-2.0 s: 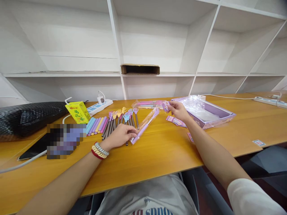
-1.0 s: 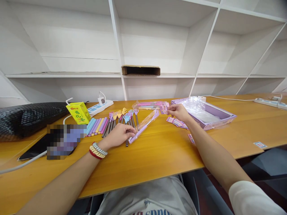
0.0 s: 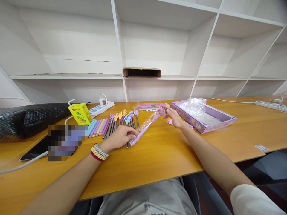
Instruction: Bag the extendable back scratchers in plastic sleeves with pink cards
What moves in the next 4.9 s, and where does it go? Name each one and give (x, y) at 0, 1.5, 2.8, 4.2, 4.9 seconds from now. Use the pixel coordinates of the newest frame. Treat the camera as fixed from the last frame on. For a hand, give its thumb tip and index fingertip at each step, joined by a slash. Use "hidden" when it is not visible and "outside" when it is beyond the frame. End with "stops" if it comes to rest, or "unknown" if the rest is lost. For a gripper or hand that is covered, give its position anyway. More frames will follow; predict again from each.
purple back scratcher in plastic sleeve: (145, 128) (152, 107) stops
left hand: (136, 136)/(138, 138) (145, 103)/(141, 103) (130, 127)/(129, 129) (134, 132)/(131, 137) (133, 133)/(130, 138)
right hand: (165, 112)/(161, 108) (166, 107)/(166, 106) (179, 117)/(178, 117) (170, 123)/(174, 121) (170, 122)/(174, 121)

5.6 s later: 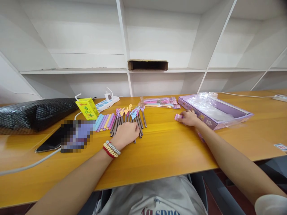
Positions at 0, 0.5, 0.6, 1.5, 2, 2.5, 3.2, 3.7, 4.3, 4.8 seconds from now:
purple-claw extendable back scratcher: hidden hidden hidden hidden hidden hidden (120, 127) (127, 130) (136, 129) (136, 130)
left hand: (138, 127)/(135, 131) (123, 118)/(120, 119) (121, 118)/(118, 118) (117, 120)/(116, 120) (117, 121)/(116, 120) (116, 121)/(115, 120) (124, 121)/(121, 123) (131, 123)/(126, 127) (142, 123)/(140, 120) (141, 124)/(139, 123)

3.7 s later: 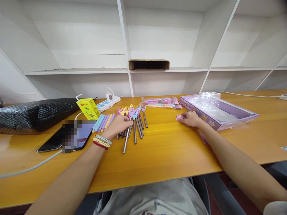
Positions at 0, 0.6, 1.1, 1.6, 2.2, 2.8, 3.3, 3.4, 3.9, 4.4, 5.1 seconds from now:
purple-claw extendable back scratcher: (128, 131) (137, 129) (137, 131) (125, 125) (123, 127) (126, 127) (133, 130) (133, 130) (135, 130) (143, 138) (153, 120)
clear plastic sleeve: hidden hidden hidden hidden hidden (186, 90) (165, 117) (163, 119) (160, 126) stops
left hand: (131, 124)/(127, 127) (143, 123)/(141, 120) (142, 124)/(140, 123) (129, 117)/(127, 119) (127, 119)/(124, 120) (131, 119)/(128, 120) (138, 123)/(135, 123) (138, 123)/(135, 123) (141, 123)/(138, 124) (150, 137)/(152, 135) (146, 125)/(143, 128)
right hand: (178, 119)/(181, 118) (178, 119)/(181, 117) (179, 119)/(180, 115) (178, 119)/(181, 118) (208, 109)/(215, 108) (189, 105)/(194, 97) (166, 121)/(168, 119) (165, 122)/(167, 122) (165, 126)/(164, 119) (165, 134)/(160, 117) (170, 115)/(170, 120)

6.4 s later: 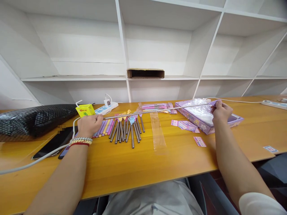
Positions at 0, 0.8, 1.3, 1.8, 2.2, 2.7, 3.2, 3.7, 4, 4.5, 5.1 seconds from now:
purple-claw extendable back scratcher: (153, 111) (149, 115) (149, 124) (153, 121) (160, 122) (167, 117) (168, 117) (168, 117) (168, 117) (167, 117) (164, 119)
purple handle grip: (109, 127) (109, 127) (109, 127) (109, 127) (109, 127) (110, 127) (110, 126) (111, 126) (111, 124) (131, 119) (136, 125)
left hand: (100, 116)/(100, 121) (119, 117)/(113, 126) (141, 127)/(132, 136) (143, 128)/(144, 127) (141, 127)/(141, 125) (112, 123)/(106, 125) (113, 125)/(107, 124) (113, 125)/(107, 125) (115, 122)/(109, 125) (130, 122)/(127, 122) (133, 126)/(132, 126)
right hand: (218, 100)/(214, 105) (188, 105)/(189, 110) (163, 120)/(165, 122) (164, 116)/(163, 116) (155, 125)/(153, 124) (162, 117)/(162, 118) (162, 117)/(162, 118) (161, 118)/(162, 119) (161, 118)/(162, 118) (164, 117)/(161, 117) (168, 113)/(159, 118)

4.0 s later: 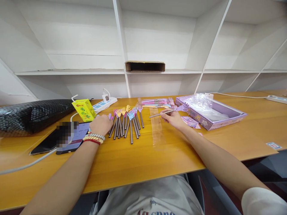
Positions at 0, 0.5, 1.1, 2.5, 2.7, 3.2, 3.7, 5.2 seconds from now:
purple-claw extendable back scratcher: (168, 112) (166, 113) (163, 115) (158, 121) (158, 122) (159, 123) (155, 114) (154, 129)
purple handle grip: (109, 119) (129, 114) (134, 120) (133, 127) (133, 128) (138, 127) (132, 120) (137, 130)
left hand: (113, 117)/(107, 121) (128, 118)/(125, 117) (131, 122)/(130, 121) (137, 125)/(130, 133) (137, 126)/(129, 134) (141, 127)/(136, 134) (134, 120)/(131, 124) (140, 133)/(137, 132)
right hand: (161, 114)/(161, 114) (163, 112)/(161, 112) (168, 108)/(158, 113) (162, 117)/(154, 122) (161, 118)/(153, 122) (160, 120)/(151, 124) (170, 109)/(161, 110) (156, 130)/(159, 133)

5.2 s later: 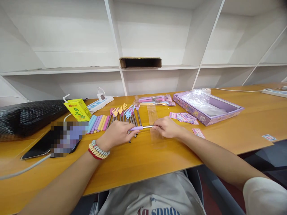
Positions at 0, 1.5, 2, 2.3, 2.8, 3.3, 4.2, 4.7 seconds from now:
purple-claw extendable back scratcher: (152, 127) (150, 129) (149, 130) (148, 127) (147, 124) (147, 127) (147, 124) (153, 120)
purple handle grip: (134, 129) (136, 131) (137, 132) (136, 129) (134, 127) (135, 129) (134, 126) (141, 128)
left hand: (138, 131)/(134, 131) (138, 133)/(131, 134) (139, 134)/(132, 134) (139, 131)/(132, 131) (138, 129)/(130, 130) (139, 131)/(132, 131) (139, 127)/(135, 127) (142, 131)/(143, 126)
right hand: (154, 128)/(157, 131) (153, 129)/(156, 133) (152, 130)/(155, 133) (151, 128)/(152, 128) (152, 126)/(151, 125) (153, 128)/(151, 128) (153, 126)/(150, 123) (156, 117)/(155, 117)

